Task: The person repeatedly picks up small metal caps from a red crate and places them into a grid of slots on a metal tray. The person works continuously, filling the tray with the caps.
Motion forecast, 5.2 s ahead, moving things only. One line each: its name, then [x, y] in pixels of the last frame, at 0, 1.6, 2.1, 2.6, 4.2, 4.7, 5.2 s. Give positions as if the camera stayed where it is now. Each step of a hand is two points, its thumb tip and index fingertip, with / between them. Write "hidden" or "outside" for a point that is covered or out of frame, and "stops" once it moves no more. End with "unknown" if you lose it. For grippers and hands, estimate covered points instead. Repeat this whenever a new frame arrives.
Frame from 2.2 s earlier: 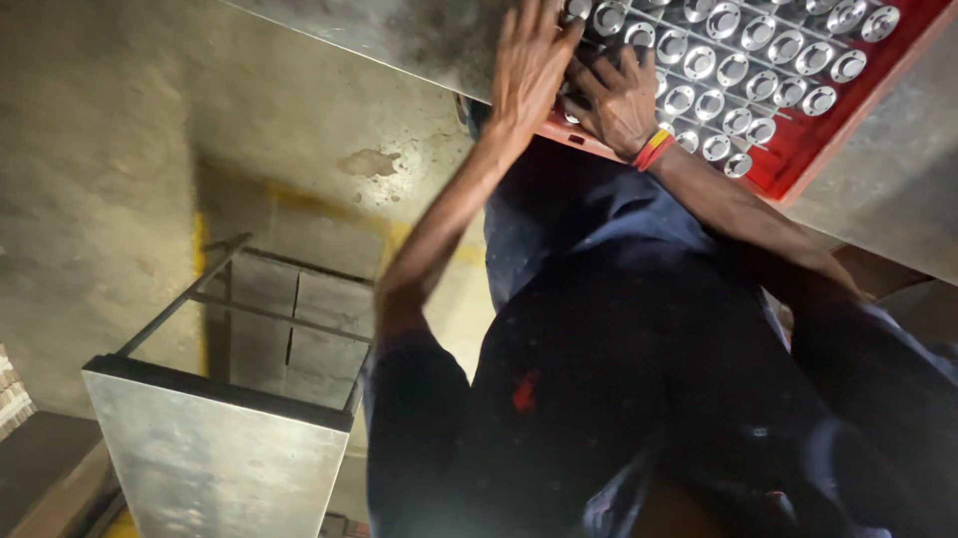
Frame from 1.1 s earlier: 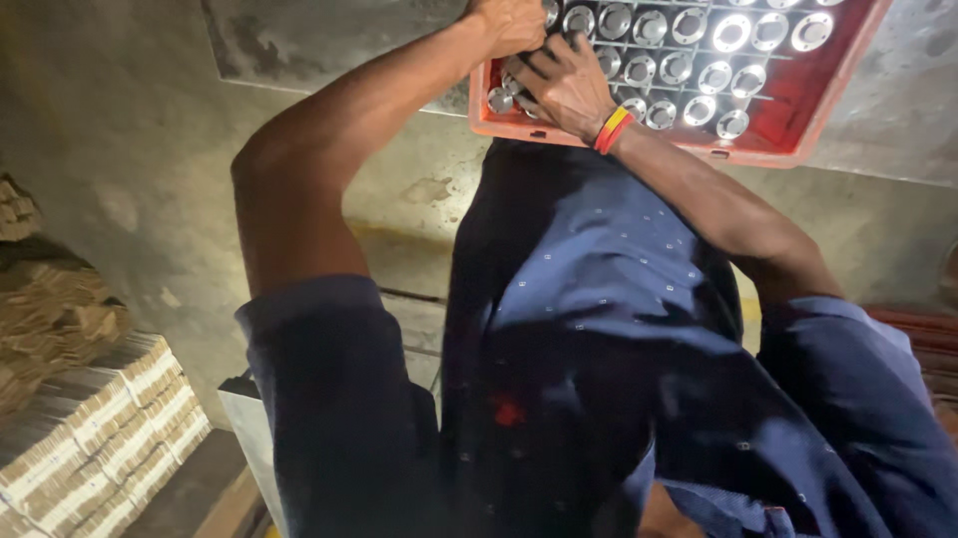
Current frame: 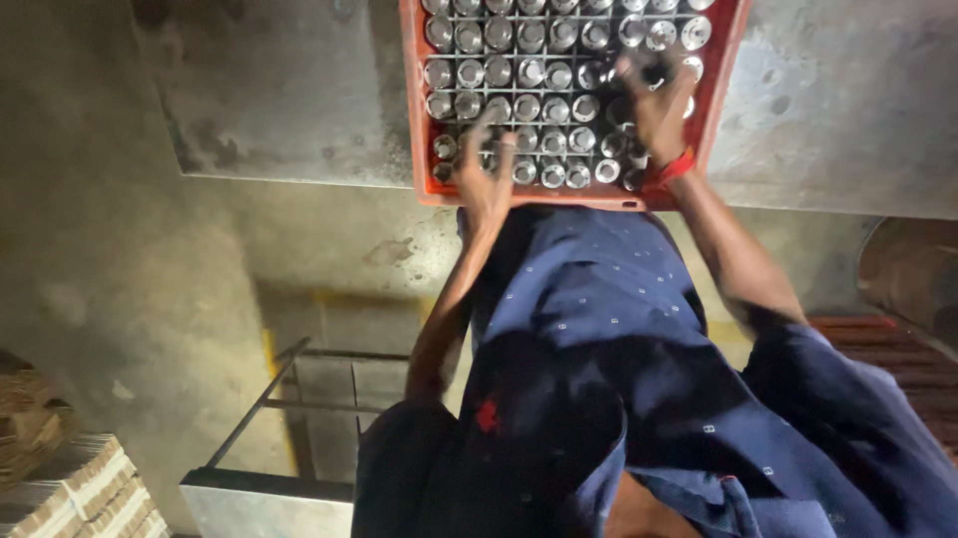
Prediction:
bunch of small black rings: [489, 152] [393, 189] [392, 190] hidden [539, 137] [541, 130] [539, 125]
left hand: [506, 141]/[489, 120] [394, 169]/[384, 186] [393, 170]/[380, 194] [452, 155]/[426, 150] [509, 115]/[540, 83] [508, 108]/[542, 73] [506, 103]/[540, 67]

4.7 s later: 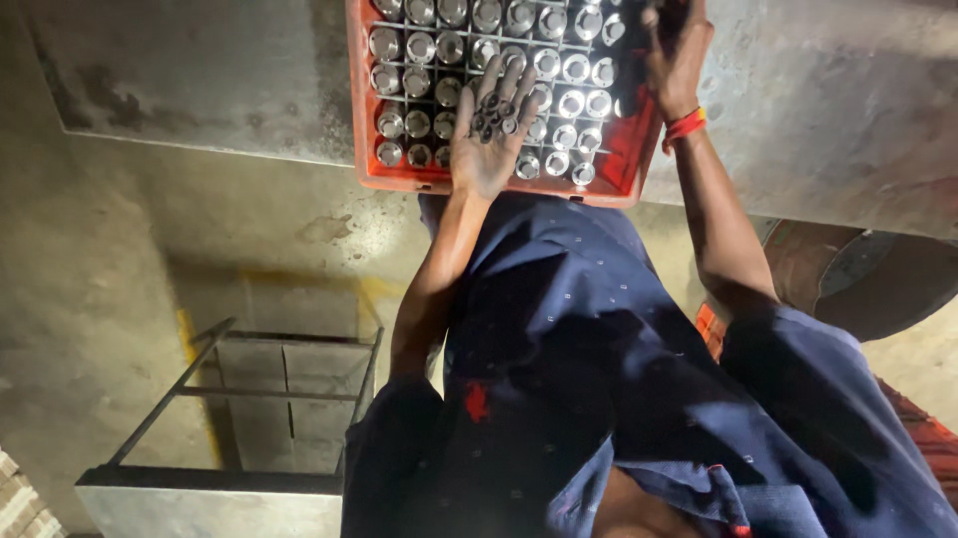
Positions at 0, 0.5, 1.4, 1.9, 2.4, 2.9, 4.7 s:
bunch of small black rings: [493, 115] [491, 110] [511, 107] [525, 128] [508, 139] [503, 133] hidden
left hand: [460, 89]/[496, 55] [458, 83]/[494, 49] [501, 84]/[521, 59] [521, 98]/[543, 86] [501, 111]/[515, 119] [492, 107]/[514, 109] [430, 58]/[391, 50]
right hand: [645, 5]/[662, 1] outside/[646, 9] [647, 51]/[658, 44] [602, 75]/[604, 68] [654, 3]/outside [675, 6]/[664, 18] unknown

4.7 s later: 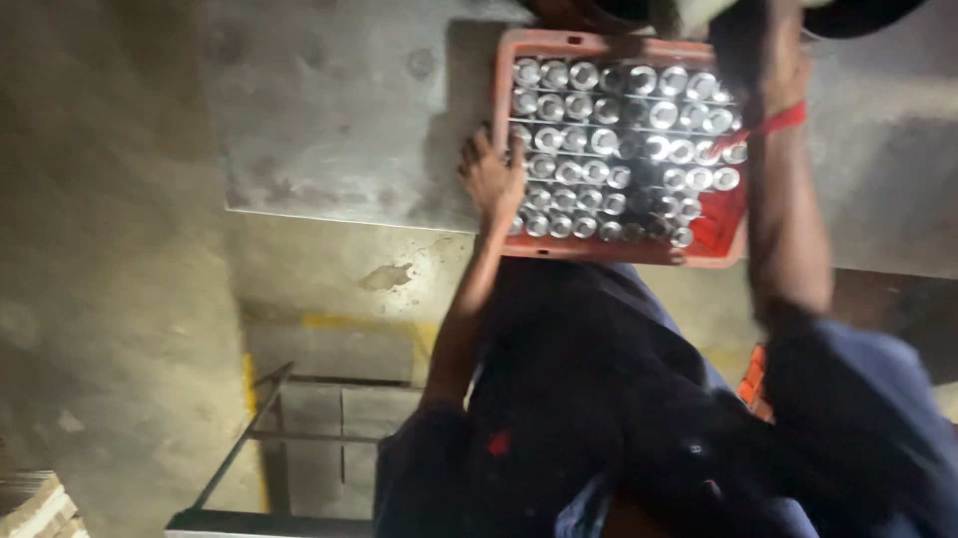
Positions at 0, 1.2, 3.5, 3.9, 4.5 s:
dark grey wiping pad: hidden [775, 169] hidden [716, 95] hidden
left hand: [521, 135]/[484, 128] [462, 116]/[427, 113] [477, 102]/[438, 96] stops

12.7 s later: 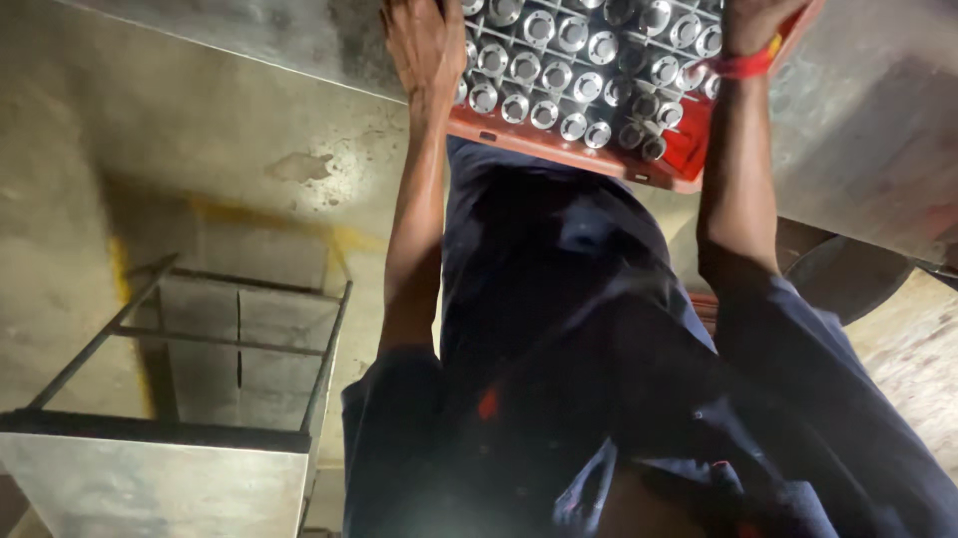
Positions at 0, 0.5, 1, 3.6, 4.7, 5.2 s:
dark grey wiping pad: hidden hidden [735, 25] [560, 115] [592, 51] [515, 87]

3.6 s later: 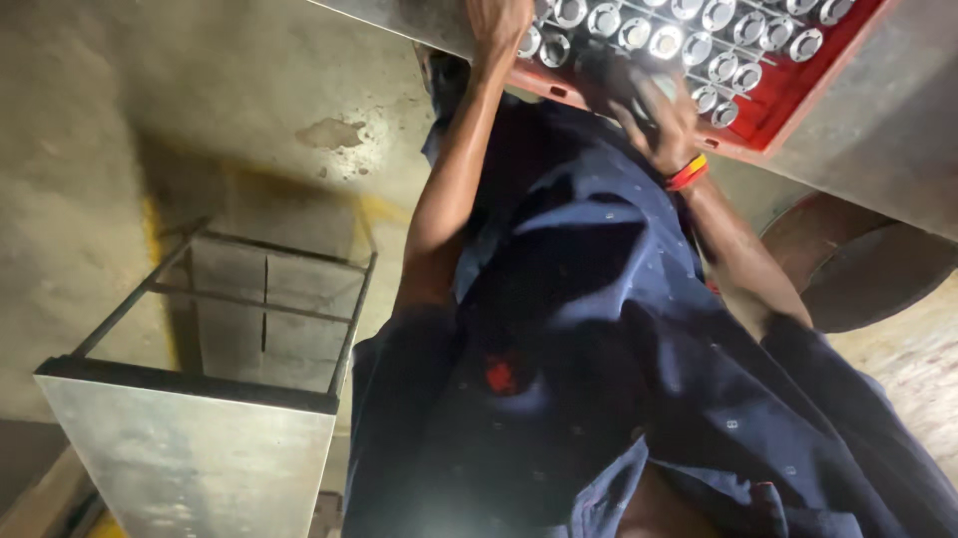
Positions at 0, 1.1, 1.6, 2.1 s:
dark grey wiping pad: [617, 81] [660, 11] [574, 47] [574, 58]
right hand: [629, 102]/[655, 71] [627, 16]/outside [559, 79]/[568, 46] [585, 102]/[589, 67]

